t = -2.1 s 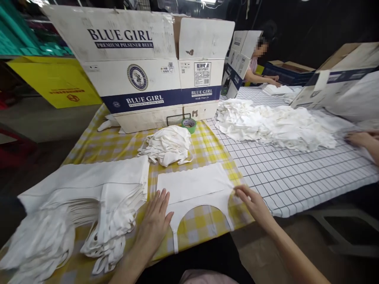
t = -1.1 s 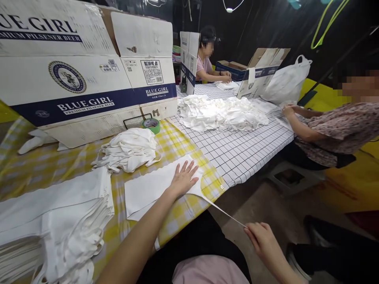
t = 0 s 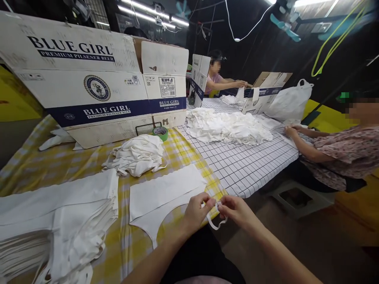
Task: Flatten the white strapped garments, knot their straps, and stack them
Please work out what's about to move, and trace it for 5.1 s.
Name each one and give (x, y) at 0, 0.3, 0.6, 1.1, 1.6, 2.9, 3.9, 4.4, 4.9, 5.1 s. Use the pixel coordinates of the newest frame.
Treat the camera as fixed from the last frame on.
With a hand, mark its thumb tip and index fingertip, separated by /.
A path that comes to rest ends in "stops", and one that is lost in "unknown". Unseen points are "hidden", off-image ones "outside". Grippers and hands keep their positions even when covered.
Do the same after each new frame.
left hand: (213, 198)/(213, 206) (208, 202)/(206, 211) (199, 200)/(198, 207) (188, 193)/(189, 189) (186, 187)/(188, 189) (188, 191)/(189, 187) (149, 215)/(158, 200) (150, 226)/(163, 208) (176, 281)/(188, 268) (170, 273)/(179, 277)
right hand: (219, 205)/(222, 210) (209, 207)/(211, 206) (204, 202)/(200, 204) (195, 187)/(194, 190) (193, 185)/(192, 188) (196, 193)/(196, 188) (156, 279)/(153, 276) outside (191, 273)/(185, 267) (186, 248)/(178, 239)

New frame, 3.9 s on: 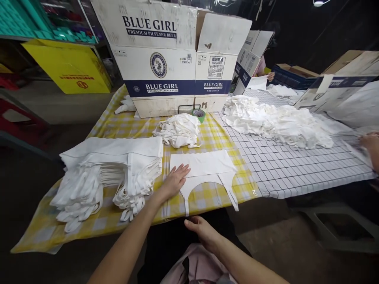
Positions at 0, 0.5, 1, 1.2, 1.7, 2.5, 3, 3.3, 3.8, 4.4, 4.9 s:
left hand: (184, 177)/(191, 168) (184, 185)/(196, 175) (203, 229)/(213, 225) (199, 222)/(205, 228) (195, 197)/(196, 202) (192, 207)/(191, 219) (192, 177)/(194, 172) (192, 173)/(194, 173) (194, 170)/(194, 172) stops
right hand: (187, 222)/(183, 220) (209, 247)/(216, 263) (219, 228)/(213, 222) (217, 209)/(210, 201) (199, 199)/(201, 209) (198, 211)/(194, 214) (204, 174)/(203, 178) (201, 170)/(199, 173) (195, 167)/(193, 169) stops

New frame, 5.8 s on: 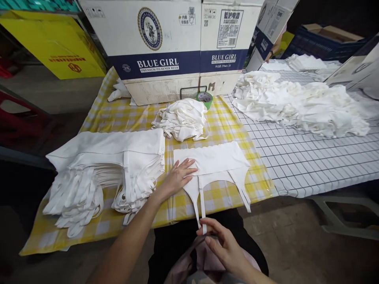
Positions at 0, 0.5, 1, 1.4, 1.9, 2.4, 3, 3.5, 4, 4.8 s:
white strapped garment: (210, 164) (213, 162) (213, 162) (213, 162) (214, 164) (217, 166) (30, 184) (110, 151) stops
left hand: (192, 176)/(199, 170) (193, 175)/(198, 169) (205, 165)/(208, 152) (180, 164)/(175, 151) (177, 156)/(175, 158) (156, 165)/(157, 165) outside (59, 137)/(64, 142) (92, 145)/(91, 136) (140, 159)/(143, 142)
right hand: (209, 236)/(204, 219) (218, 258)/(212, 226) (214, 156)/(212, 145) (236, 149)/(235, 142) (238, 149)/(239, 150) (255, 146)/(254, 153) (132, 136)/(140, 146) (154, 134)/(157, 137) (171, 118)/(171, 111) (183, 78)/(184, 83)

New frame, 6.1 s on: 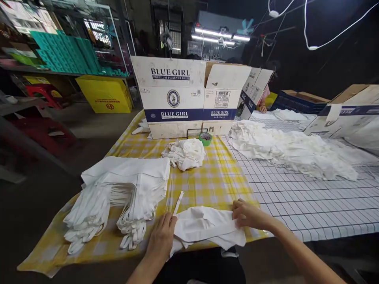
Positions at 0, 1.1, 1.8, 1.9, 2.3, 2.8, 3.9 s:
white strapped garment: (206, 227) (205, 221) (218, 221) (219, 219) (207, 211) (208, 212) (211, 219)
left hand: (168, 228)/(179, 220) (201, 203)/(200, 203) (212, 203)/(217, 218) (213, 215)/(216, 219) (189, 178)/(189, 174) (185, 191)/(189, 185) (181, 201)/(184, 192)
right hand: (237, 219)/(237, 222) (213, 210)/(213, 211) (230, 182)/(233, 188) (232, 181)/(234, 186) (220, 176)/(221, 174) (235, 204)/(228, 197) (237, 194)/(233, 189)

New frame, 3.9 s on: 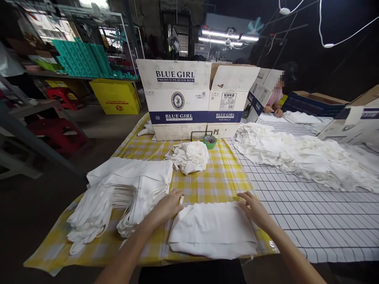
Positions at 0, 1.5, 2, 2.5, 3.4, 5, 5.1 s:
white strapped garment: (213, 229) (241, 199) (232, 226) (225, 244) (211, 201) stops
left hand: (181, 208)/(185, 197) (166, 157)/(166, 156) unknown
right hand: (241, 203)/(238, 197) (328, 186)/(314, 172) unknown

